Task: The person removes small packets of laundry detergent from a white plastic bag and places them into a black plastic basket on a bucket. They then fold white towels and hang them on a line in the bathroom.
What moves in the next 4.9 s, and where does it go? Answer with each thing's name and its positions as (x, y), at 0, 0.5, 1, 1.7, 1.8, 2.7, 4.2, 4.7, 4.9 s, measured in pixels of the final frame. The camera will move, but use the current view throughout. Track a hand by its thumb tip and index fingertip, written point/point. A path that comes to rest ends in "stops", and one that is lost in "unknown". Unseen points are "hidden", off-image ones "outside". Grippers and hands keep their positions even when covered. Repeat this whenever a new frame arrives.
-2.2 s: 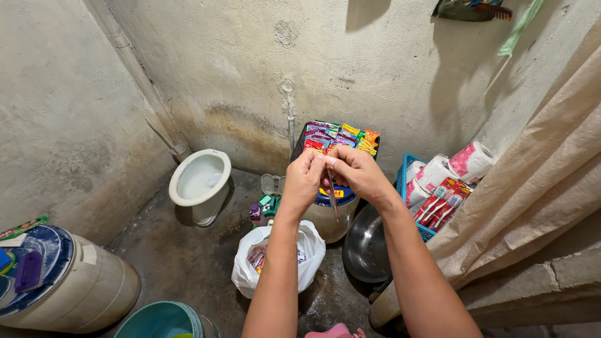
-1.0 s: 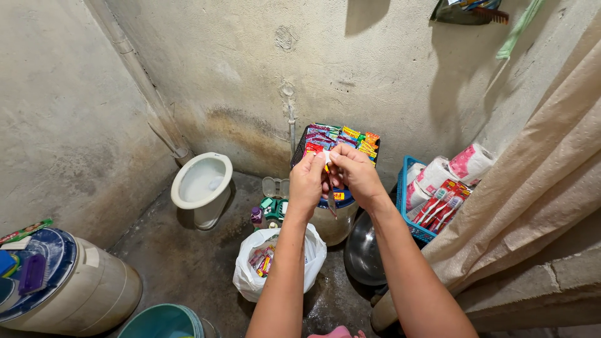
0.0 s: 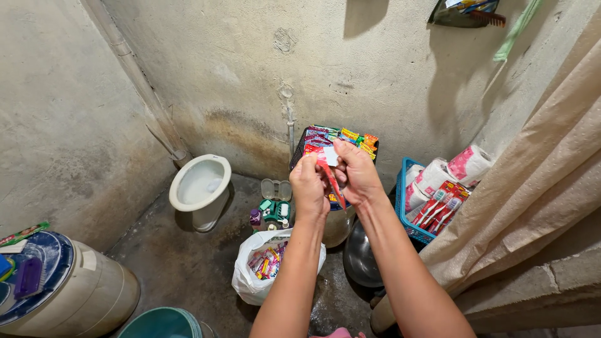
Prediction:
red Surf detergent sachet: (330, 181) (323, 180) (327, 172) (343, 179) (343, 176) (344, 174) (310, 148) (302, 143) (303, 143)
yellow and white sachet strip: (331, 156) (328, 152) (328, 150) (339, 155) (340, 151) (345, 147) (358, 171) (330, 186) (328, 186)
left hand: (311, 154)/(323, 157) (303, 149)/(315, 152) (327, 155)/(329, 167) (336, 166)/(335, 180) (336, 167)/(336, 180) (338, 170)/(339, 186) (292, 151)/(300, 146) (296, 152)/(305, 151) (299, 150)/(308, 148)
right hand: (340, 140)/(341, 154) (341, 137)/(337, 158) (333, 147)/(331, 156) (342, 144)/(342, 147) (344, 142)/(342, 144) (350, 135)/(351, 138) (357, 139)/(354, 141) (312, 165)/(318, 160) (315, 158)/(317, 158)

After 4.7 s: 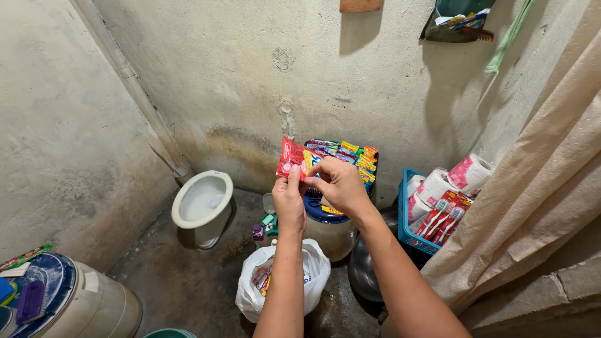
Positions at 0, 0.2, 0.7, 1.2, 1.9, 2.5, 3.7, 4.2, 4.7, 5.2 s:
red Surf detergent sachet: (298, 161) (299, 160) (321, 178) (299, 174) (306, 180) (316, 194) (317, 187) (315, 184) (316, 172) (319, 172)
yellow and white sachet strip: (326, 201) (324, 201) (353, 175) (368, 178) (346, 190) (347, 196) (341, 192) (345, 199) (345, 202) (353, 198)
left hand: (293, 169)/(302, 168) (295, 168)/(304, 165) (307, 174)/(312, 181) (280, 174)/(287, 168) (286, 177)/(294, 169) (307, 168)/(304, 172) (300, 167)/(299, 170) (293, 169)/(294, 164) (286, 168)/(287, 162) (294, 166)/(293, 163)
right hand: (308, 181)/(314, 176) (311, 175)/(313, 174) (350, 148)/(351, 148) (361, 151)/(363, 152) (327, 165)/(326, 166) (324, 178)/(325, 178) (332, 165)/(331, 169) (335, 174)/(337, 165) (332, 177)/(330, 180) (339, 172)/(339, 176)

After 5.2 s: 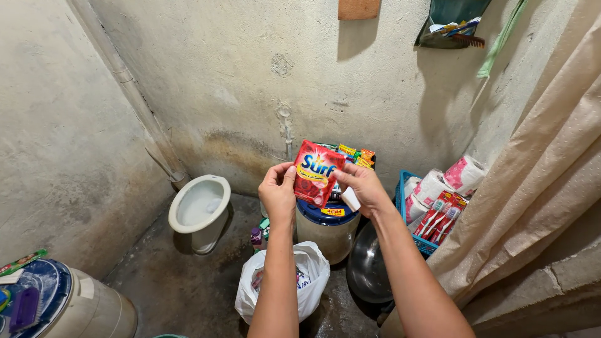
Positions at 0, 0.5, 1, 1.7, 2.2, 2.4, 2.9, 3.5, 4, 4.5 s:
red Surf detergent sachet: (316, 173) (317, 175) (317, 175) (319, 187) (324, 181) (324, 181) (325, 179) (328, 162) (325, 151) (328, 153)
yellow and white sachet strip: (350, 198) (373, 180) (366, 183) (339, 198) (333, 199) (335, 197) (335, 202) (341, 199) (345, 197) (353, 204)
left hand: (292, 167)/(291, 164) (293, 168)/(293, 166) (295, 169)/(295, 168) (306, 172)/(306, 170) (316, 174)/(302, 149) (318, 175)/(307, 150) (319, 166)/(320, 171) (321, 165)/(321, 172) (325, 157)/(325, 166) (324, 159)/(328, 169)
right hand: (337, 172)/(336, 176) (377, 149)/(370, 162) (360, 155)/(361, 155) (327, 168)/(324, 165) (318, 166)/(320, 183) (323, 167)/(322, 180) (321, 173)/(317, 177) (324, 177)/(326, 185) (337, 164)/(338, 172) (335, 171)/(339, 177)

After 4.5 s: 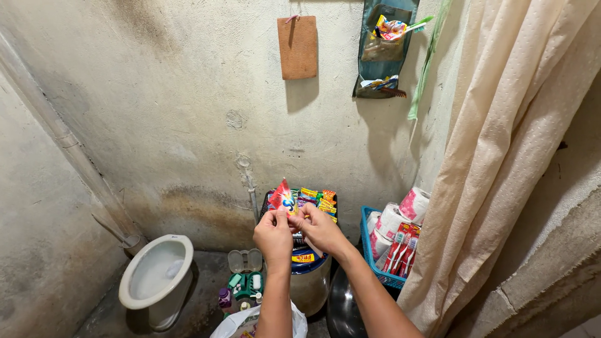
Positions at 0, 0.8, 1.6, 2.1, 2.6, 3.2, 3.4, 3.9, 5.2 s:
red Surf detergent sachet: (285, 200) (281, 209) (282, 221) (263, 241) (271, 229) (301, 218) (300, 224) (286, 224) (278, 217)
yellow and white sachet strip: (315, 246) (309, 248) (344, 230) (349, 251) (350, 249) (341, 233) (338, 233) (333, 233) (304, 247)
left hand: (281, 206)/(286, 215) (289, 214)/(287, 224) (260, 216)/(270, 208) (243, 239)/(254, 228) (264, 227)/(262, 227) (293, 218)/(291, 218) (291, 222)/(289, 223) (275, 224)/(274, 222) (298, 246)/(298, 243)
right hand: (294, 216)/(298, 221) (297, 216)/(303, 222) (335, 206)/(341, 211) (343, 232)/(340, 230) (350, 226)/(347, 235) (344, 214)/(340, 227) (337, 217)/(337, 225) (333, 215)/(330, 224) (310, 245)/(308, 243)

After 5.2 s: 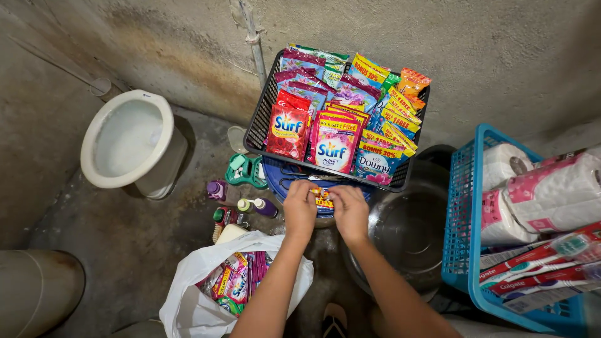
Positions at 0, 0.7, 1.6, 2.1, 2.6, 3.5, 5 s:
yellow and white sachet strip: (322, 196) (329, 195) (330, 195) (322, 194) (333, 196) (332, 198) (318, 231)
left hand: (312, 192)/(314, 186) (320, 200)/(317, 194) (323, 199)/(323, 190) (311, 190)/(309, 188) (325, 198)/(321, 185) (326, 195)/(329, 191) (344, 217)/(335, 193)
right hand: (333, 196)/(332, 191) (348, 196)/(344, 186) (349, 193)/(344, 187) (336, 194)/(333, 186) (348, 197)/(341, 185) (341, 197)/(335, 195) (342, 197)/(321, 196)

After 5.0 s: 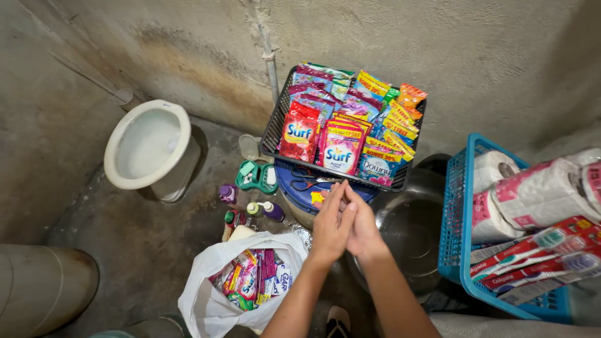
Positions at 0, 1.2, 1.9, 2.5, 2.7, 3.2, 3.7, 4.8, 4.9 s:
white plastic bag: (242, 282) (219, 314) outside outside outside outside hidden hidden hidden
left hand: (352, 206)/(344, 186) (220, 292)/(218, 282) (327, 206)/(312, 171) (373, 202)/(361, 172) (347, 191)/(337, 186) outside outside outside outside
right hand: (349, 191)/(330, 191) (301, 275)/(300, 275) (346, 209)/(366, 183) (380, 180)/(351, 184) (450, 209)/(406, 201) outside outside outside outside

